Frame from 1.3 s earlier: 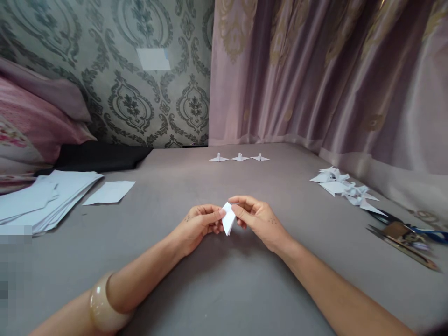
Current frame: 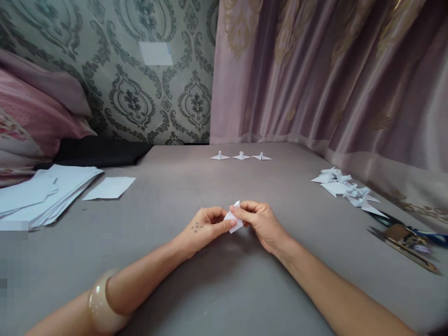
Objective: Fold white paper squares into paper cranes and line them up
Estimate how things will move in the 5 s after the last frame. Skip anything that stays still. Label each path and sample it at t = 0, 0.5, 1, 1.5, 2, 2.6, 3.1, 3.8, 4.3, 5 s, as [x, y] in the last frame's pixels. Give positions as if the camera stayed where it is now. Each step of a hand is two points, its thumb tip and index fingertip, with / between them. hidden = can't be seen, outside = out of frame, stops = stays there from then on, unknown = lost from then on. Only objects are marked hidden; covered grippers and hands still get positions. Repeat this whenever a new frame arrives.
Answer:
partly folded white paper crane: [234, 218] [235, 220] [227, 207] [229, 205] [225, 217] [226, 215] stops
left hand: [238, 218]/[235, 227] [236, 219]/[232, 233] [226, 209]/[224, 222] [226, 210]/[227, 210] [213, 217]/[224, 213] [220, 211]/[221, 214] [220, 207]/[216, 213] [221, 208]/[213, 215] [221, 210]/[214, 217] [214, 221]/[225, 219]
right hand: [232, 208]/[233, 217] [236, 201]/[234, 209] [230, 208]/[231, 212] [232, 208]/[229, 207] [237, 217]/[225, 215] [233, 209]/[229, 214] [230, 208]/[232, 212] [230, 210]/[232, 212] [230, 212]/[233, 212] [239, 213]/[226, 210]

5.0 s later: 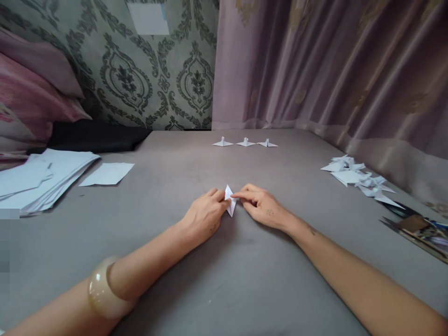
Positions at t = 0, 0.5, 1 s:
left hand: [218, 209]/[229, 208] [213, 207]/[223, 211] [225, 199]/[222, 201]

